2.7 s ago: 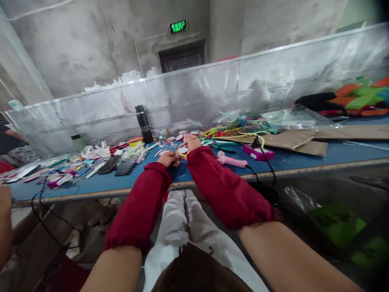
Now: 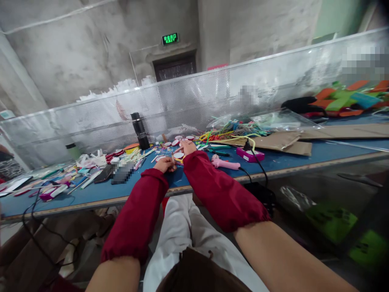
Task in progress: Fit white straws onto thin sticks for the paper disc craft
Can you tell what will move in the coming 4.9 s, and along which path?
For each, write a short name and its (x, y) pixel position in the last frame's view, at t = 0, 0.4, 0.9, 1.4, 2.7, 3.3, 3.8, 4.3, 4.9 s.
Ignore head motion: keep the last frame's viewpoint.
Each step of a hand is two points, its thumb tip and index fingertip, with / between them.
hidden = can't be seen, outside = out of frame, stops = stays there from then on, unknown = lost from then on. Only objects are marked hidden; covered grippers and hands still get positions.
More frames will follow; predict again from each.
thin wooden stick: hidden hidden hidden hidden hidden (168, 156) (160, 154) stops
left hand: (180, 162)/(175, 164) (179, 163)/(175, 164) (180, 163)/(175, 164) (179, 163)/(175, 164) (178, 163)/(175, 164) (173, 158)/(171, 160) (162, 154)/(162, 155) (161, 155)/(162, 156) (165, 157)/(165, 157)
right hand: (180, 142)/(180, 147) (180, 142)/(181, 147) (179, 142)/(179, 147) (179, 141)/(180, 147) (180, 139)/(178, 146) (190, 135)/(190, 142) (192, 141)/(191, 145) (199, 148)/(195, 144) (196, 160)/(201, 161)

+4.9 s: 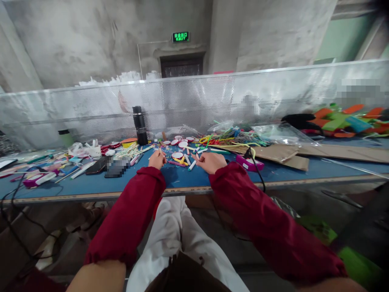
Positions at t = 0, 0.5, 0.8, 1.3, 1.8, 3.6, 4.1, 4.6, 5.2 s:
right hand: (196, 162)/(201, 164) (193, 164)/(201, 169) (189, 159)/(192, 161) (175, 160)/(176, 160) (182, 151)/(182, 152) (195, 155)/(204, 158) unknown

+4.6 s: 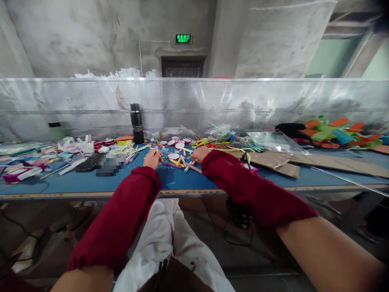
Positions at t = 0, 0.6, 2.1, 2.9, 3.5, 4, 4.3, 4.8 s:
slim pink pen: hidden (172, 145) (174, 152) (174, 153) (199, 141) hidden hidden hidden
left hand: (159, 153)/(160, 155) (167, 155)/(166, 157) (168, 157)/(168, 155) (168, 157)/(168, 154) (166, 154)/(164, 155) stops
right hand: (195, 162)/(194, 163) (175, 138)/(173, 140) (170, 150)/(172, 153) (169, 151)/(170, 153) (193, 143)/(192, 143) (193, 157)/(192, 156) (192, 165)/(188, 164) (194, 168)/(197, 167)

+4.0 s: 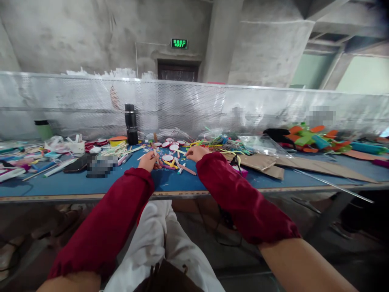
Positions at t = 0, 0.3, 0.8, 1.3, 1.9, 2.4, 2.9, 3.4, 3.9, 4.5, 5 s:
thin wooden stick: (154, 153) (154, 154) (154, 154) (154, 155) (155, 153) (154, 153) (159, 158) (161, 162) stops
white marker with teal end: (181, 169) (181, 169) (181, 169) (181, 169) (181, 169) (185, 171) (192, 154) (179, 163) (176, 165) stops
left hand: (160, 157)/(159, 157) (159, 157)/(159, 157) (160, 157)/(159, 158) (159, 157)/(159, 157) (161, 157)/(159, 158) (160, 156)/(158, 157) (167, 161)/(163, 162) (169, 166)/(165, 166) stops
right hand: (187, 159)/(186, 158) (186, 167)/(182, 166) (187, 170)/(190, 169) (178, 161)/(182, 160) (183, 168)/(180, 167) (188, 168)/(184, 168) (183, 153)/(181, 153) (172, 159)/(171, 161) (170, 161)/(169, 163) stops

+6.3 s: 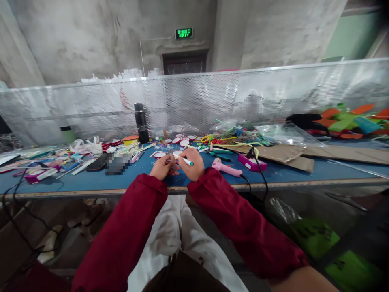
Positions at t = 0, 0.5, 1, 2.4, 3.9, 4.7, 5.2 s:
thin wooden stick: (171, 157) (172, 158) (171, 157) (170, 157) (164, 157) (158, 146) (163, 145)
left hand: (176, 163)/(176, 161) (177, 162)/(176, 161) (177, 163)/(175, 161) (177, 163)/(174, 161) (172, 156)/(168, 158) (163, 149)/(164, 148) (171, 145)/(169, 147)
right hand: (180, 157)/(180, 161) (179, 158)/(179, 162) (179, 158)/(178, 162) (179, 157)/(179, 161) (192, 157)/(192, 156) (194, 145)/(194, 147) (189, 155)/(190, 153)

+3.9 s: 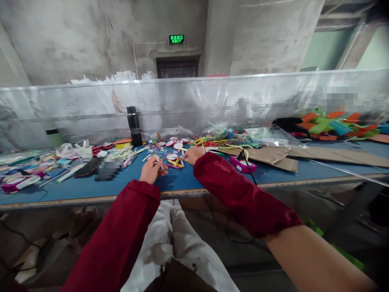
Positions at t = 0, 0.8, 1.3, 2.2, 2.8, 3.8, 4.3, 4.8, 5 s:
thin wooden stick: (157, 161) (151, 149) (156, 147) (156, 145) (153, 145) (156, 146) stops
slim pink pen: hidden hidden hidden (175, 141) (168, 151) (195, 155) hidden hidden hidden
left hand: (165, 159)/(161, 161) (156, 152)/(157, 151) (165, 148)/(162, 150) (166, 142)/(166, 147) (161, 142)/(162, 146) (166, 143)/(165, 147) (168, 145)/(167, 153) stops
right hand: (185, 159)/(185, 158) (187, 147)/(188, 149) (183, 157)/(183, 155) (168, 143)/(171, 150) (170, 152)/(165, 150) (196, 154)/(198, 155) unknown

